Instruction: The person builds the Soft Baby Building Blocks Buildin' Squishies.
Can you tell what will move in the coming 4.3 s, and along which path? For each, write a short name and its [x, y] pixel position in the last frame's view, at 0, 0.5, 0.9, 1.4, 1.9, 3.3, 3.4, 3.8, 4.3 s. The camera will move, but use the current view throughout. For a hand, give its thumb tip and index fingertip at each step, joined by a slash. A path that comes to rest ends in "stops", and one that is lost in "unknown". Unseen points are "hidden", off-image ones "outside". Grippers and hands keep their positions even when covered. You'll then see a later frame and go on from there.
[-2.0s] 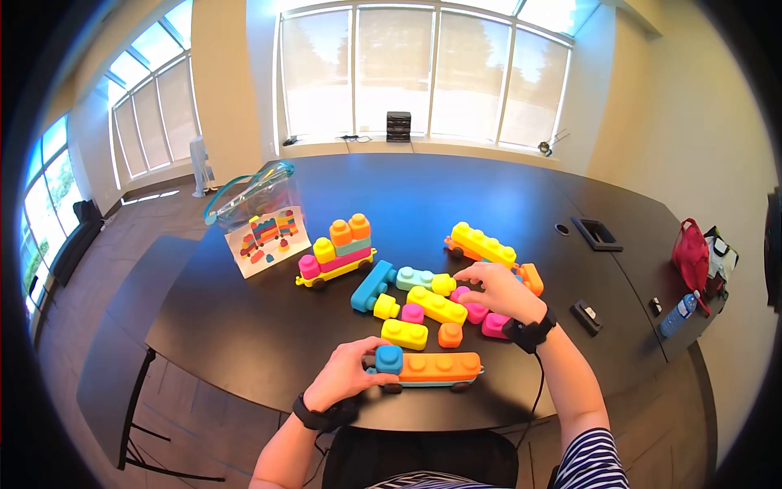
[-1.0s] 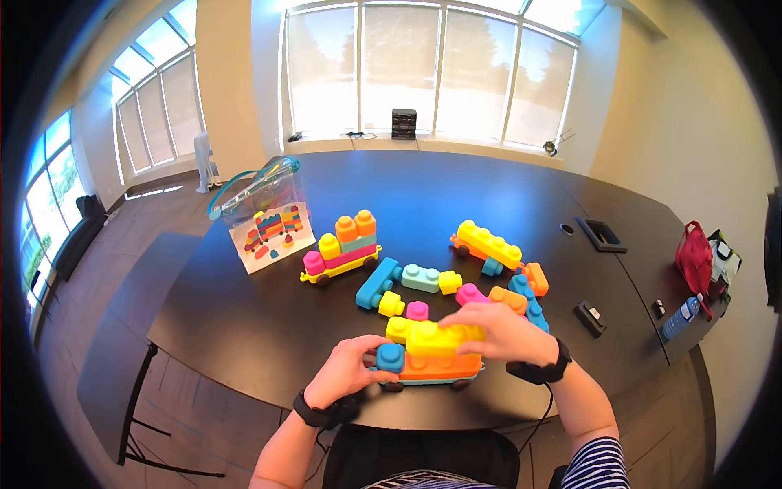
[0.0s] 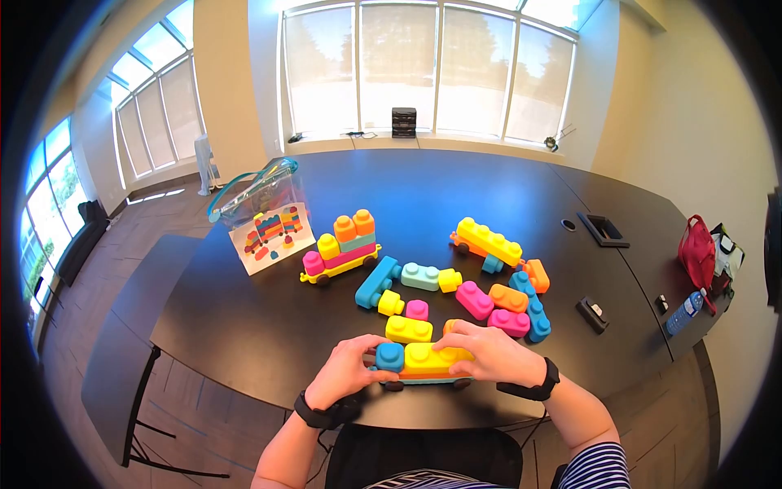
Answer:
pink two-stud block: [510, 322] [510, 322] [510, 322] [510, 322] [505, 323] [405, 356] [407, 356] [389, 352] [380, 350]
left hand: [397, 377]/[391, 348] [391, 378]/[385, 348] [390, 378]/[384, 348] [389, 378]/[384, 348] [393, 379]/[388, 347] [409, 377]/[399, 340] [409, 377]/[399, 341] [388, 377]/[379, 345] [379, 376]/[369, 345]
right hand: [453, 373]/[440, 348] [447, 374]/[433, 348] [447, 375]/[432, 350] [505, 299]/[504, 278] [511, 333]/[510, 316] [416, 367]/[413, 344] [416, 368]/[411, 345] [460, 303]/[446, 279] [468, 309]/[472, 283]

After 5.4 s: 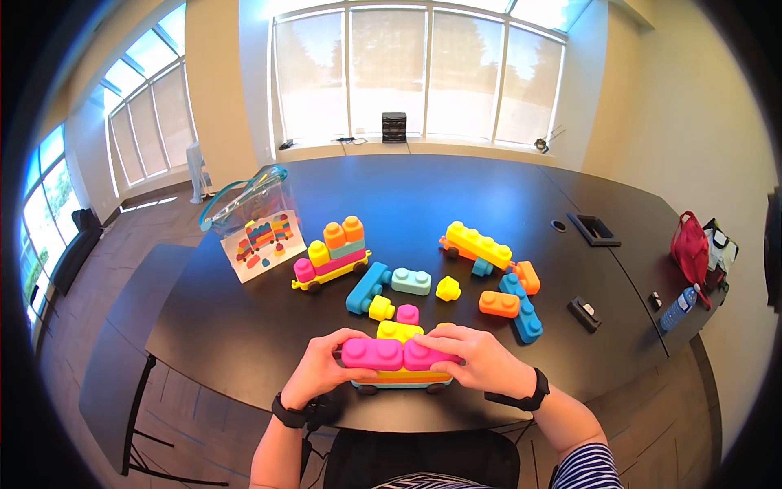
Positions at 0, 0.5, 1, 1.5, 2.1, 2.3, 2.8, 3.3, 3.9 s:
long yellow four-stud block: [478, 244] [478, 244] [478, 244] [478, 244] [466, 238] [448, 256] [458, 272] stops
long blue four-stud block: [523, 307] [523, 307] [523, 307] [523, 307] [523, 307] [523, 307] [523, 307] [530, 276] [400, 343]
right hand: [435, 367]/[417, 337] [434, 367]/[418, 341] [435, 371]/[417, 340] [479, 269]/[475, 245] [482, 256]/[487, 240] [466, 274]/[470, 256] [524, 304]/[535, 296] [538, 303]/[541, 275] [442, 359]/[409, 333]

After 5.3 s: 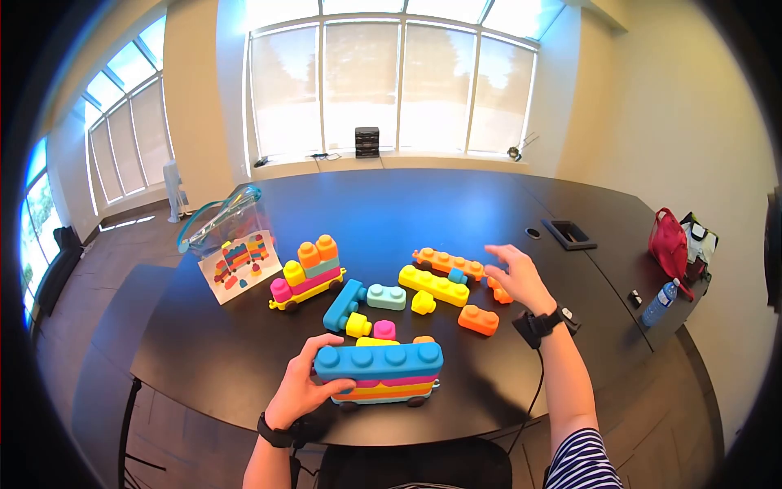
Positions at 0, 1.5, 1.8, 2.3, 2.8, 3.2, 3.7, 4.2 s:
teal toy wagon with stacked blocks: [384, 392] [379, 394] [378, 395] [386, 395] [389, 393] [395, 392] [398, 392] [405, 274]
yellow three-stud block: [393, 389] hidden hidden [395, 390] [400, 389] [405, 388] [408, 388] [416, 269]
pink two-stud block: [362, 383] hidden hidden [355, 388] [367, 386] [368, 384] [374, 383] [384, 260]
pink two-stud block: [409, 380] hidden hidden [411, 380] [414, 379] [423, 378] [427, 379] [432, 257]
long blue four-stud block: [379, 361] [351, 373] [350, 375] [376, 364] [392, 362] [400, 360] [405, 361] [411, 234]
small orange one-stud block: [423, 340] [324, 352] [325, 356] [332, 357] [337, 357] [343, 353] [349, 353] [359, 225]
left hand: [356, 385]/[339, 342] [357, 388]/[342, 344] [359, 389]/[345, 347] [361, 387]/[345, 344] [358, 383]/[346, 345] [363, 403]/[355, 372] [365, 414]/[358, 382] [374, 293]/[381, 250]
right hand: [486, 268]/[487, 248] [331, 367]/[319, 333] [332, 371]/[321, 338] [380, 375]/[367, 306] [428, 387]/[422, 322] [429, 402]/[423, 361] [433, 398]/[429, 361] [440, 281]/[436, 259]

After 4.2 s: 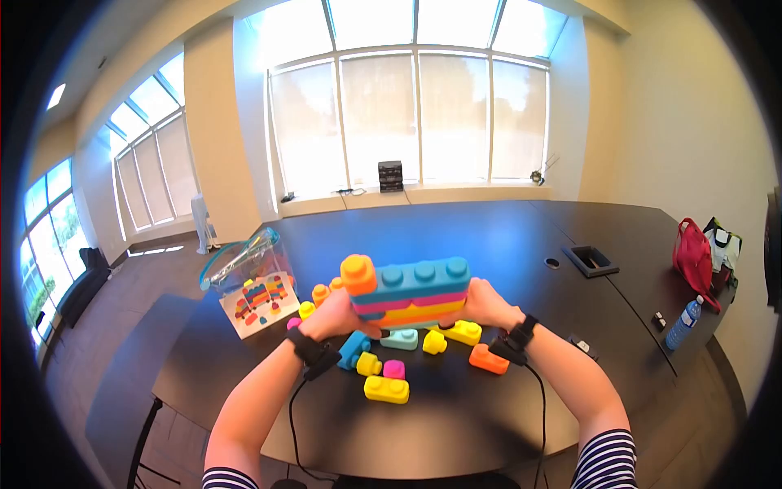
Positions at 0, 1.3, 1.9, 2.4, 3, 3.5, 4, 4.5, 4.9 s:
teal toy wagon with stacked blocks: [411, 317] [404, 293] [403, 303] [401, 302] stops
yellow three-stud block: [422, 312] [411, 284] [411, 293] [409, 293] [403, 292] stops
pink two-stud block: [382, 307] [384, 275] [384, 285] [382, 286] [375, 283] stops
pink two-stud block: [437, 300] [419, 274] [420, 282] [418, 281] [412, 282] stops
long blue four-stud block: [413, 279] [403, 259] [403, 267] [401, 268] [395, 267] stops
small orange one-stud block: [358, 274] [372, 248] [371, 258] [369, 259] [364, 256] stops
yellow toy wagon with stepped blocks: [314, 303] [314, 303] [330, 312] [334, 305] [334, 305] [325, 312] stops
orange wheeled wagon base: [454, 303] [454, 303] [454, 303] [454, 303] [454, 303] [459, 304] [450, 306] [416, 399] [395, 420]
left hand: [380, 335]/[386, 294] [381, 284]/[371, 263] [331, 323]/[318, 300] [336, 315]/[327, 295] [335, 316]/[322, 293] [299, 310]/[287, 295] [347, 388]/[330, 350] [349, 392]/[335, 361] [381, 435]/[377, 395]
right hand: [443, 323]/[441, 301] [426, 299]/[429, 285] [430, 308]/[433, 294] [426, 307]/[428, 293] [424, 308]/[423, 292] [469, 317]/[461, 299] [467, 312]/[456, 295] [441, 409]/[422, 382] [425, 429]/[406, 404]

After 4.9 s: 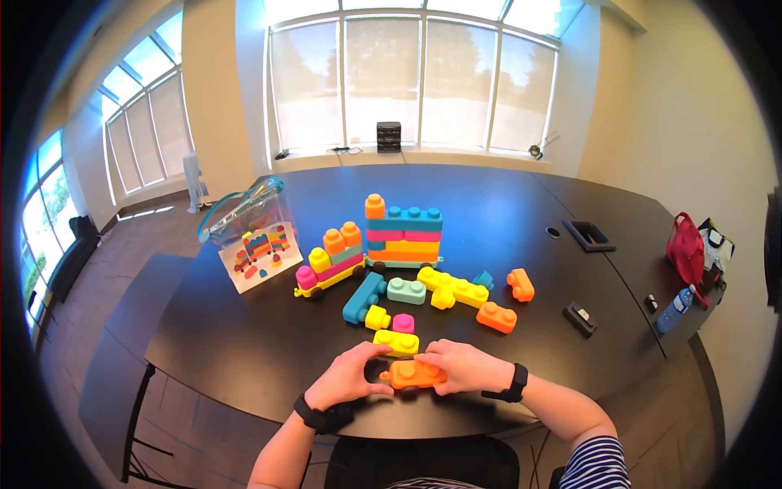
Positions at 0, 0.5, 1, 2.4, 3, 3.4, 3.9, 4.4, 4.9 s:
blue three-stud block: [364, 297] [364, 297] [365, 295] [410, 362] [403, 363] [399, 363] stops
small yellow one-stud block: [444, 297] [444, 297] [444, 297] [444, 297] [444, 297] [444, 297] [439, 299] [452, 351] [446, 358]
yellow two-stud block: [397, 342] [409, 323] stops
left hand: [394, 392]/[389, 350] [387, 386]/[406, 338] [365, 324]/[346, 292] [389, 382]/[403, 341] [383, 382]/[394, 344] [375, 382]/[387, 346] stops
right hand: [438, 386]/[419, 360] [433, 380]/[413, 354] [417, 381]/[403, 354] [432, 374]/[425, 343] [429, 367]/[416, 342] [442, 313]/[439, 293] [440, 312]/[438, 286] [456, 362]/[438, 334] [443, 374]/[435, 343]

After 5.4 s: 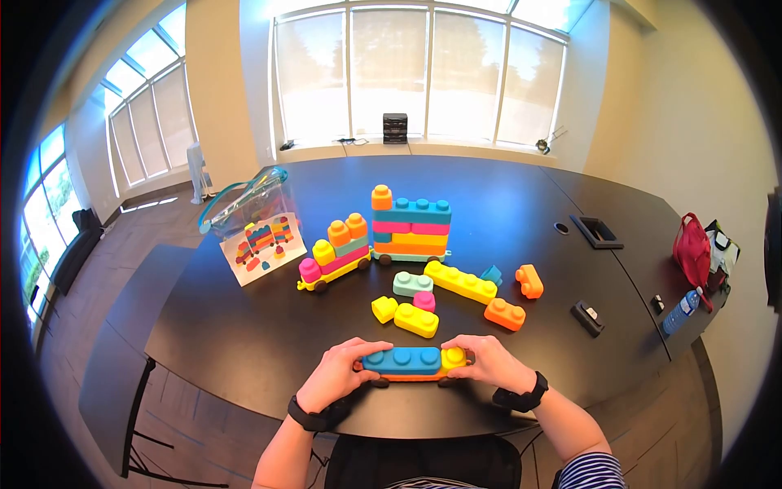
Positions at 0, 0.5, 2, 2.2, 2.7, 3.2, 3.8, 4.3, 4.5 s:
blue three-stud block: [402, 359] [406, 360] [402, 373] [401, 373] [427, 365] [428, 364] [426, 365] [428, 365] [419, 369]
orange two-stud block: [505, 314] [505, 314] [390, 357] stops
orange two-stud block: [529, 281] [529, 281] [529, 281] [529, 281] [529, 281] [527, 273] [523, 297] [472, 325] [456, 350]
right hand: [449, 375]/[444, 346] [452, 377]/[448, 347] [403, 368]/[393, 345] [403, 370]/[392, 347] [447, 322]/[438, 295] [523, 285]/[530, 268] [527, 297]/[531, 285] [488, 336]/[477, 311] [472, 360]/[458, 335]

